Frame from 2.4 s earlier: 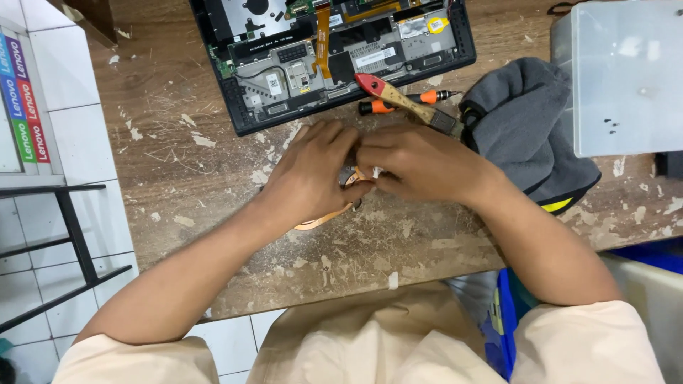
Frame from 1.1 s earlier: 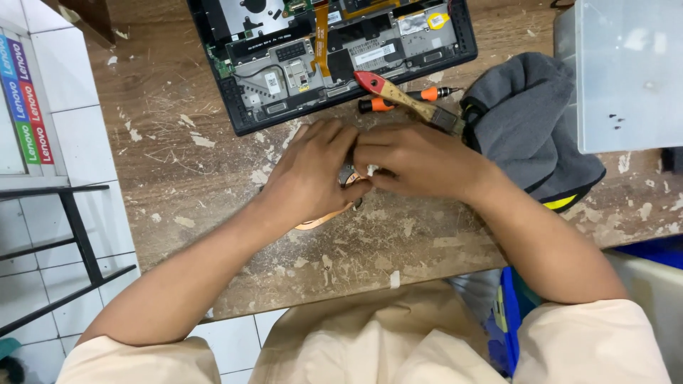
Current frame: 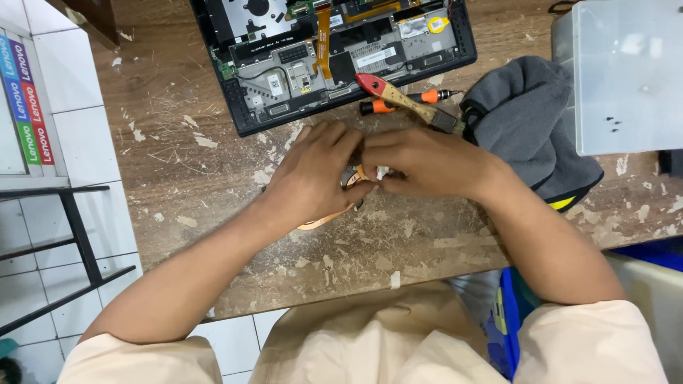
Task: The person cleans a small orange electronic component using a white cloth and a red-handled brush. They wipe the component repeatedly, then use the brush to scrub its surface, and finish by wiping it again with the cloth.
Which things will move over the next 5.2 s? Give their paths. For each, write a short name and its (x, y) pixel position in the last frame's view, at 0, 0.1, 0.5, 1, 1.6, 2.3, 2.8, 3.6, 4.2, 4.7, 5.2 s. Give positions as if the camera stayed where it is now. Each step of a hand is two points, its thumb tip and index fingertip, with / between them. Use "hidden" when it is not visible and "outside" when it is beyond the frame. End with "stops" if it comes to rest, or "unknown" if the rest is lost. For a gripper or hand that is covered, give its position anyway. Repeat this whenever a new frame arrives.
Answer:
right hand: (381, 177)/(372, 180) (392, 172)/(381, 174) (386, 163)/(376, 167) (385, 180)/(377, 183) (377, 180)/(371, 181) (383, 185)/(377, 185) (389, 167)/(386, 171) (383, 171)/(375, 173) (383, 169)/(382, 175) (385, 180)/(379, 185) (385, 170)/(377, 170)

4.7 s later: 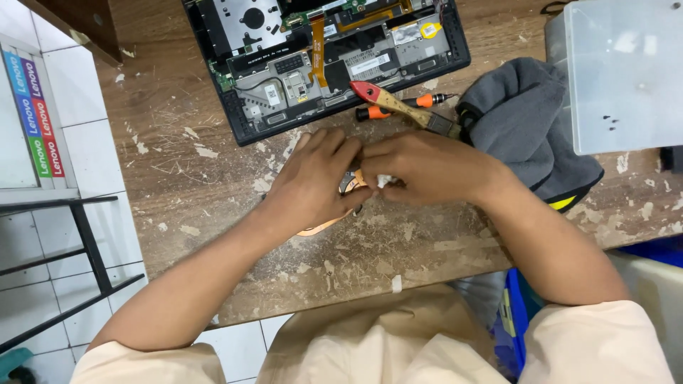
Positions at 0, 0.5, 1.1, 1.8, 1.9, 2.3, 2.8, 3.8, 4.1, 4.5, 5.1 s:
small white cloth: (384, 180) (382, 172) (393, 170) (394, 168) (388, 167) (381, 178) (390, 173) (379, 186) (387, 173) (369, 179) (392, 167)
right hand: (383, 186)/(376, 190) (382, 175)/(374, 175) (392, 177)/(386, 179) (390, 175)/(389, 177) (384, 170)/(384, 177) (381, 183)/(379, 189) (389, 177)/(385, 183) (380, 190)/(376, 192) (388, 177)/(381, 180) (370, 177)/(353, 176) (392, 173)/(388, 176)

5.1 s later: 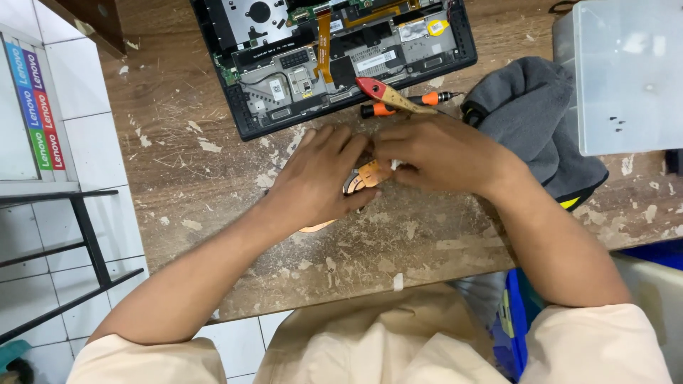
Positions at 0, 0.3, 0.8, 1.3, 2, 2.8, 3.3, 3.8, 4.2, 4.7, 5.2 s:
small white cloth: (396, 164) (389, 178) (394, 161) (390, 177) (388, 180) (374, 177) (393, 173) (385, 180) (380, 175) (377, 178) (393, 166)
left hand: (375, 195)/(364, 149) (376, 195)/(364, 151) (375, 194)/(364, 149) (375, 196)/(365, 149) (374, 196)/(364, 150) (376, 204)/(371, 128) stops
right hand: (396, 170)/(392, 173) (389, 185)/(388, 187) (393, 164)/(390, 165) (391, 183)/(386, 186) (388, 184)/(379, 185) (374, 180)/(360, 178) (391, 177)/(382, 177) (385, 182)/(380, 182) (380, 180)/(371, 174) (377, 177)/(359, 177) (395, 169)/(380, 170)

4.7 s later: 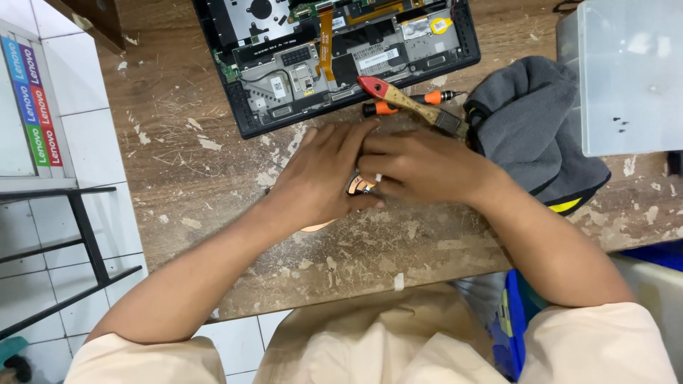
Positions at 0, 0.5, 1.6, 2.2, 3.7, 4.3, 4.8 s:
small white cloth: (379, 177) (396, 165) (381, 183) (380, 175) (390, 176) (391, 167) (380, 179)
left hand: (380, 207)/(377, 122) (379, 208)/(375, 123) (379, 207)/(376, 126) (378, 211)/(372, 127) (377, 200)/(365, 149) (378, 200)/(368, 142) (376, 200)/(373, 130)
right hand: (379, 176)/(361, 176) (398, 168)/(382, 170) (379, 189)/(375, 190) (380, 178)/(368, 178) (386, 183)/(380, 184) (388, 169)/(382, 170) (379, 185)/(373, 185)

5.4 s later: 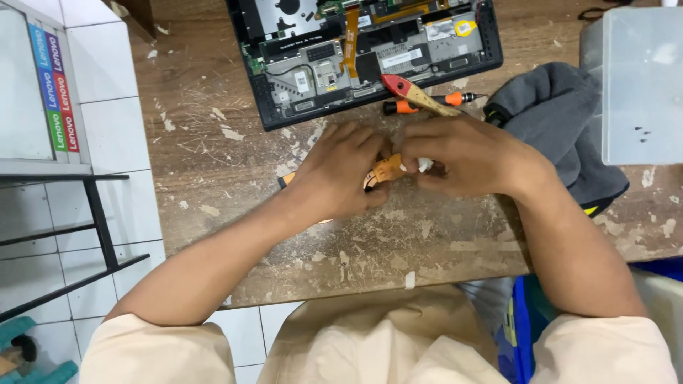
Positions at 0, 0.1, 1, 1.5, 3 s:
orange laptop cooling fan with heatsink: (370, 178) (372, 178) (338, 176) (363, 195) (363, 182)
small white cloth: (423, 164) (422, 164) (416, 132) (422, 141) (414, 140)
left hand: (388, 190)/(380, 155) (387, 190)/(384, 159) (378, 198)/(352, 161) (387, 158)/(368, 161) (375, 137)/(362, 139)
right hand: (419, 171)/(413, 169) (419, 171)/(412, 170) (411, 134)/(411, 137) (408, 151)/(411, 145) (398, 152)/(410, 136)

